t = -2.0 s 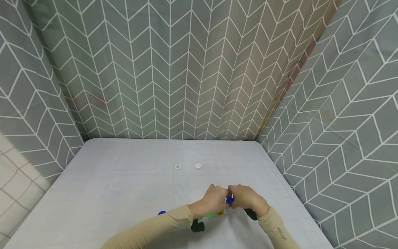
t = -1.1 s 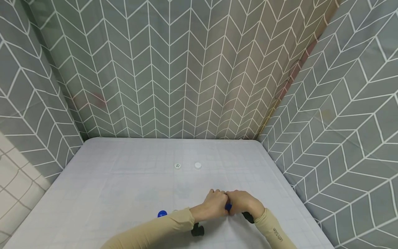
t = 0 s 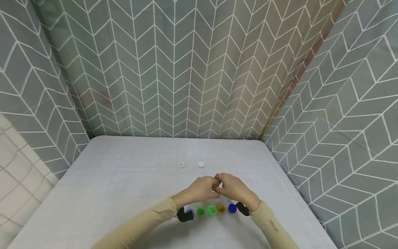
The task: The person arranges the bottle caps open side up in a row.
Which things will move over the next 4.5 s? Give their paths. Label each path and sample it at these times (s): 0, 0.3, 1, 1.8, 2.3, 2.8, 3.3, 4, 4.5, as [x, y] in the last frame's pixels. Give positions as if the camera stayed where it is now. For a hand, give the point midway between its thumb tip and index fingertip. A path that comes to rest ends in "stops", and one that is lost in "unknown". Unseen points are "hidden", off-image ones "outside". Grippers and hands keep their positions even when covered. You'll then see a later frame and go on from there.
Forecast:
white bottle cap with printed top: [181, 165] [181, 165] [181, 165] [181, 165] [181, 165] [181, 165] [181, 166] [188, 168] [201, 174]
left hand: [218, 196] [203, 189] [178, 175] [174, 166] [177, 168] [178, 169] [179, 170] [186, 173] [200, 178]
right hand: [212, 189] [202, 185] [189, 172] [180, 164] [180, 167] [182, 169] [181, 169] [188, 171] [201, 177]

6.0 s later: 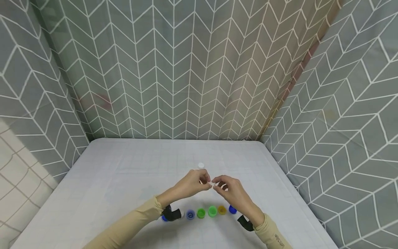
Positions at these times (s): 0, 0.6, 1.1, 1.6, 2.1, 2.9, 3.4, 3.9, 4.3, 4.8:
white bottle cap with printed top: [212, 184] [212, 183] [226, 186] [240, 195] [243, 204] [242, 204] [242, 207] stops
left hand: [210, 187] [212, 186] [225, 191] [239, 200] [242, 210] [241, 213] [224, 207] [200, 187] [194, 179] [197, 171]
right hand: [212, 186] [211, 187] [224, 189] [241, 200] [243, 209] [239, 208] [227, 199] [214, 187] [207, 174] [204, 167]

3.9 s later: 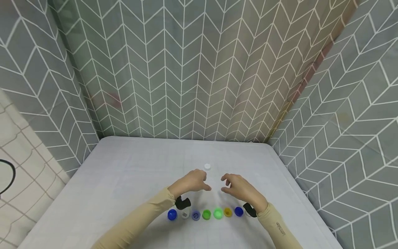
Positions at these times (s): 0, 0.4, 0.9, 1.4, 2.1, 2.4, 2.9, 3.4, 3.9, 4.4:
left hand: [206, 188] [200, 179] [203, 171] [204, 171] [204, 171] [203, 172] [201, 174] [205, 175] [206, 171] [204, 170]
right hand: [220, 188] [214, 175] [210, 168] [208, 170] [207, 170] [205, 171] [203, 171] [204, 175] [207, 173] [206, 168]

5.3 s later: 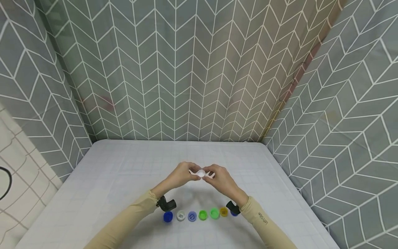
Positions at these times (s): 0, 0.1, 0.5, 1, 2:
plain white bottle cap: [201, 173] [203, 172] [215, 172] [238, 183] [255, 207]
left hand: [200, 176] [202, 175] [215, 176] [237, 187] [255, 212]
right hand: [201, 176] [203, 175] [215, 175] [240, 186] [257, 206]

